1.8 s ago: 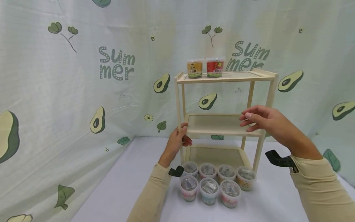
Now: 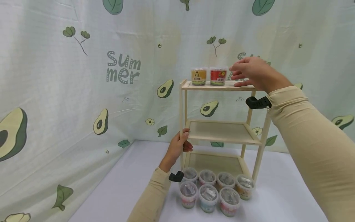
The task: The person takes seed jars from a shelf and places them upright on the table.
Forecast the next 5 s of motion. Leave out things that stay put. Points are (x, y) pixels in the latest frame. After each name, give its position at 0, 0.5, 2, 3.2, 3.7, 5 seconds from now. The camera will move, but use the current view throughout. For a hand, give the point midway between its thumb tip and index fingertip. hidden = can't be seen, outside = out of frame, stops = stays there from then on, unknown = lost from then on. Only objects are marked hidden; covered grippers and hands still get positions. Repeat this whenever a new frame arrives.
seed jar with red label: (218, 76) (218, 76) (226, 74) (237, 69) (240, 69) (250, 79)
right hand: (232, 65) (223, 64) (228, 67) (241, 57) (245, 57) (258, 69)

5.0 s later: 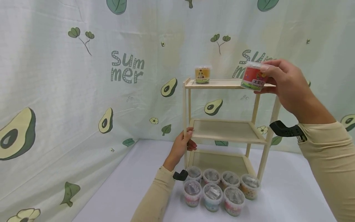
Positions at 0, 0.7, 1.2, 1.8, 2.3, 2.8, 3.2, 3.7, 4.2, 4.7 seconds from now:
seed jar with red label: (255, 76) (259, 99) (260, 116) (258, 127) (255, 144) (256, 150) (259, 159) (263, 172) (266, 182) (265, 194)
right hand: (263, 66) (268, 89) (269, 108) (266, 122) (264, 138) (263, 145) (266, 153) (269, 167) (272, 177) (272, 191)

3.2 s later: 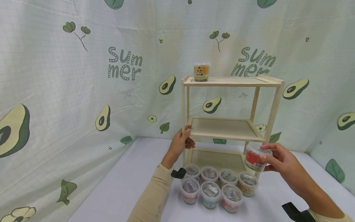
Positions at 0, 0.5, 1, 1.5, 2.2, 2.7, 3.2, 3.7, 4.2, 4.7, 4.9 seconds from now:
seed jar with red label: (257, 157) (261, 171) (264, 180) (263, 192) (257, 203) stops
right hand: (264, 152) (267, 166) (270, 176) (269, 189) (266, 204) (262, 204) (262, 206) (260, 203) (260, 203) (261, 198) (264, 195)

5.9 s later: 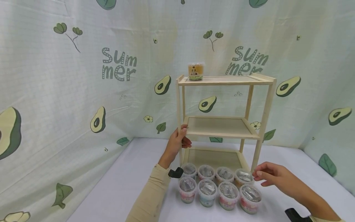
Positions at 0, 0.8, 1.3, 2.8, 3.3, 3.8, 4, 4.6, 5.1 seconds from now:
seed jar with yellow label: (195, 72) (195, 72) (195, 72) (195, 72) (195, 72) (196, 73) (197, 73) (201, 71) (205, 66)
right hand: (259, 175) (243, 155) (236, 132) (211, 62) (201, 59) (198, 65) (199, 65) (203, 63) (207, 58)

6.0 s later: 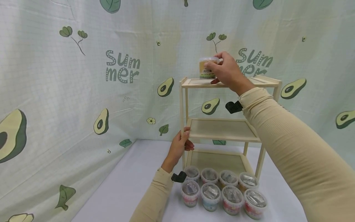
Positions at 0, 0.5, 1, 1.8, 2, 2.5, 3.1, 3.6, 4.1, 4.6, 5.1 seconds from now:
seed jar with yellow label: (209, 68) (209, 68) (213, 66) (221, 66) (223, 67) (232, 69) (247, 84) (259, 100) (267, 118) (275, 141) (277, 153)
right hand: (210, 59) (211, 59) (214, 57) (224, 57) (227, 57) (237, 59) (253, 74) (265, 92) (275, 113) (282, 137) (284, 150)

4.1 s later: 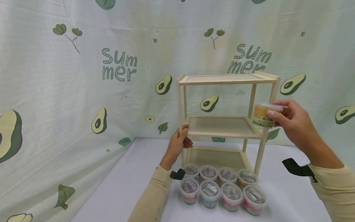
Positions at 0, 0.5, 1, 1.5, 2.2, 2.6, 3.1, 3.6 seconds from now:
seed jar with yellow label: (266, 115) (275, 138) (276, 150) (279, 173) (280, 189) (276, 189) (271, 189) (270, 188)
right hand: (273, 110) (282, 134) (283, 147) (288, 170) (288, 189) (283, 190) (278, 192) (277, 194)

